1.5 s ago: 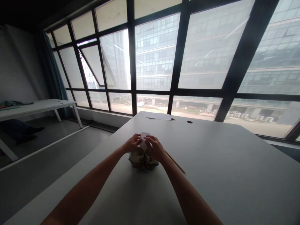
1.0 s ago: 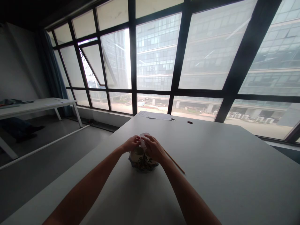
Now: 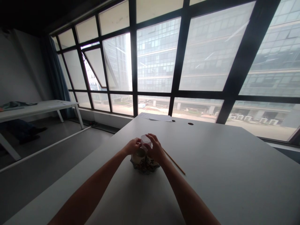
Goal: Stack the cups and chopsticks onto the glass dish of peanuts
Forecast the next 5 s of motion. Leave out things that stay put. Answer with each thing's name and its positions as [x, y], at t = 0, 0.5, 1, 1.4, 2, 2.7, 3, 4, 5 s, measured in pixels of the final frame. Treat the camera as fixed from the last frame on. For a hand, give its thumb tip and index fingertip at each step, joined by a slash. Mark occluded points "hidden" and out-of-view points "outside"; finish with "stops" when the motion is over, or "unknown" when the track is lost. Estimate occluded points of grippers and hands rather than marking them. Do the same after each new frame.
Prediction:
ceramic cup with black characters: [138, 157] [138, 157] [138, 157] [138, 157] [140, 156] [136, 152] [132, 146] [129, 144] [129, 144]
ceramic cup with black characters: [151, 162] [151, 162] [151, 162] [151, 162] [152, 157] [149, 155] [142, 149] [140, 147] [140, 147]
translucent plastic cup: [146, 142] [146, 142] [146, 142] [148, 142] [148, 142] [148, 142] [142, 136] [140, 134] [140, 134]
pair of wooden chopsticks: [174, 162] [174, 162] [174, 162] [174, 162] [174, 162] [174, 162] [174, 162] [151, 157] [81, 176]
glass dish of peanuts: [145, 166] [145, 166] [145, 166] [145, 166] [145, 166] [143, 161] [138, 154] [136, 149] [135, 151]
left hand: [143, 145]/[143, 143] [144, 145]/[144, 146] [143, 145]/[144, 146] [141, 147]/[142, 142] [142, 165]/[140, 146] [136, 157]/[134, 152] [130, 148]/[130, 147] [127, 154]/[125, 148] [142, 155]/[145, 157]
right hand: [146, 143]/[145, 135] [145, 142]/[149, 132] [146, 142]/[143, 141] [149, 143]/[155, 138] [157, 168]/[154, 156] [150, 152]/[153, 157] [154, 149]/[158, 151] [167, 158]/[167, 157] [139, 167]/[145, 171]

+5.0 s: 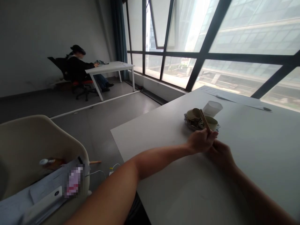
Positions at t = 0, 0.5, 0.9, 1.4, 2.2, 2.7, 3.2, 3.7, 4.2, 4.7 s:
pair of wooden chopsticks: [207, 126] [192, 125] [187, 125] [196, 115] [227, 103] [221, 100] [210, 109] [211, 109] [213, 110] [226, 114]
left hand: [217, 133]/[216, 136] [207, 124]/[210, 130] [200, 128]/[206, 133] [202, 121]/[204, 130] [191, 119]/[187, 114] [188, 121]/[185, 113] [190, 118]/[185, 113] [185, 113]/[185, 116] [192, 116]/[186, 112] [192, 117]/[187, 114]
right hand: [206, 142]/[210, 149] [212, 142]/[211, 138] [207, 143]/[207, 140] [209, 139]/[207, 138] [237, 123]/[232, 127] [238, 123]/[232, 126] [219, 131]/[217, 135] [217, 132]/[215, 136] [213, 134]/[216, 134] [208, 137]/[209, 136]

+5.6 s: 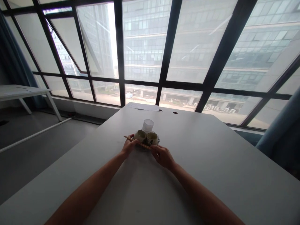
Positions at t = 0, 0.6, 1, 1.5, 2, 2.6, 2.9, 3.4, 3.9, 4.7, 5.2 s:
ceramic cup with black characters: [140, 136] [140, 136] [157, 148] [146, 136] [141, 140] [144, 140] [144, 140] [144, 140] [144, 140] [140, 140] [140, 138]
ceramic cup with black characters: [152, 139] [152, 139] [170, 150] [178, 144] [186, 146] stops
translucent plastic cup: [148, 126] [148, 126] [148, 126] [148, 126] [148, 126] [162, 136] [159, 131] [167, 142] [153, 149] [139, 161] [139, 161]
translucent plastic cup: hidden hidden hidden hidden hidden hidden hidden [172, 141] [186, 144] [195, 164] [195, 164]
pair of wooden chopsticks: [141, 144] [156, 155] [171, 130] [182, 128] [185, 133] [182, 133] [181, 134] [181, 127] [180, 128] [190, 141] [161, 140]
left hand: [138, 140]/[136, 134] [154, 151]/[148, 145] [161, 157]/[158, 137] [152, 142]/[146, 129] [146, 143]/[141, 133] [167, 146]/[159, 128] [164, 139]/[157, 129] [163, 146]/[167, 132] [155, 154]/[154, 138] [141, 146]/[138, 134] [141, 142]/[138, 131]
right hand: [152, 151]/[149, 148] [169, 167]/[171, 167] [171, 150]/[174, 143] [174, 149]/[178, 140] [181, 150]/[188, 141] [181, 151]/[187, 142] [181, 151]/[186, 142] [177, 150]/[180, 134] [182, 150]/[185, 140] [199, 152]/[194, 146] [176, 151]/[170, 148]

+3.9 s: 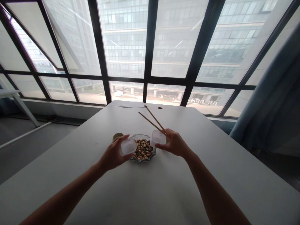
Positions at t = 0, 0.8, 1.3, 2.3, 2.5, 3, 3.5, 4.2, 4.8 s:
ceramic cup with black characters: [162, 140] [162, 140] [162, 140] [165, 133] [154, 133] [134, 129] [137, 135] [138, 138] [134, 129]
translucent plastic cup: [128, 147] [114, 161] stops
translucent plastic cup: [158, 139] [169, 156] stops
pair of wooden chopsticks: [155, 122] [166, 134] [136, 136] [166, 118] [149, 115] [153, 121] [152, 136] [163, 133] [165, 135]
left hand: [130, 152]/[129, 136] [120, 145]/[118, 133] [119, 141]/[116, 130] [129, 134]/[128, 126] [152, 145]/[153, 126] [139, 137]/[135, 124] [138, 143]/[140, 129] [138, 141]/[147, 133] [138, 136]/[135, 124]
right hand: [155, 144]/[160, 135] [173, 144]/[171, 139] [148, 147]/[145, 144] [170, 132]/[169, 133] [160, 131]/[158, 130] [164, 128]/[162, 133] [160, 140]/[160, 138] [158, 127]/[159, 134] [157, 129]/[161, 140]

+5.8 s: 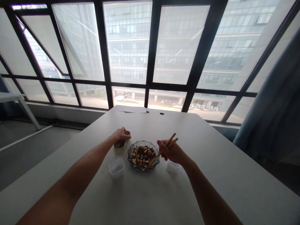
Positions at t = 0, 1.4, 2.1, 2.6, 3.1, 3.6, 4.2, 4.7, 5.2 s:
ceramic cup with black characters: [120, 147] [120, 147] [120, 147] [120, 147] [120, 147] [120, 147] [120, 147] [120, 147] [121, 156]
ceramic cup with black characters: [126, 136] [143, 147] [147, 150] [145, 149] [142, 148] [147, 148] [152, 150] stops
pair of wooden chopsticks: [163, 150] [176, 138] [178, 139] [170, 142] [163, 147] [167, 147] [174, 142] [174, 140] [163, 145]
left hand: [130, 138]/[126, 132] [145, 149]/[142, 137] [148, 152]/[145, 142] [147, 147]/[142, 141] [145, 145]/[142, 140] [150, 149]/[146, 141] [152, 152]/[150, 143] [151, 154]/[151, 143] [127, 149]/[124, 139]
right hand: [156, 141]/[160, 152] [173, 129]/[171, 139] [176, 128]/[173, 139] [167, 133]/[167, 142] [157, 143]/[159, 150] [158, 144]/[160, 151] [168, 135]/[169, 143] [169, 133]/[169, 141] [158, 139]/[159, 146]

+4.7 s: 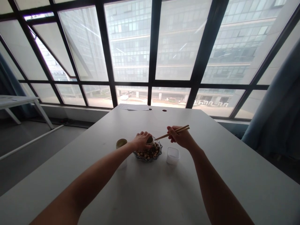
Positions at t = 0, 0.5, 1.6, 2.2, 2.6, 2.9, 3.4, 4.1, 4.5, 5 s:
ceramic cup with black characters: [121, 144] [122, 146] [136, 139] [137, 139] [140, 140] [141, 141] [145, 142] [145, 144] stops
pair of wooden chopsticks: [172, 133] [162, 137] [156, 142] [162, 137] [170, 133] [166, 134] [169, 134] [175, 130] [176, 130] [172, 135]
left hand: [152, 148]/[152, 138] [130, 143]/[127, 134] [143, 137]/[141, 134] [146, 140]/[142, 135] [147, 142]/[144, 136] [148, 144]/[145, 138] [150, 145]/[148, 138] [151, 149]/[149, 139] [148, 153]/[149, 141] [148, 152]/[150, 140]
right hand: [167, 127]/[168, 135] [157, 132]/[159, 139] [149, 139]/[154, 147] [155, 131]/[158, 141] [163, 124]/[164, 134] [161, 127]/[163, 136] [163, 127]/[166, 136] [169, 122]/[169, 131] [170, 122]/[169, 131] [166, 126]/[166, 136]

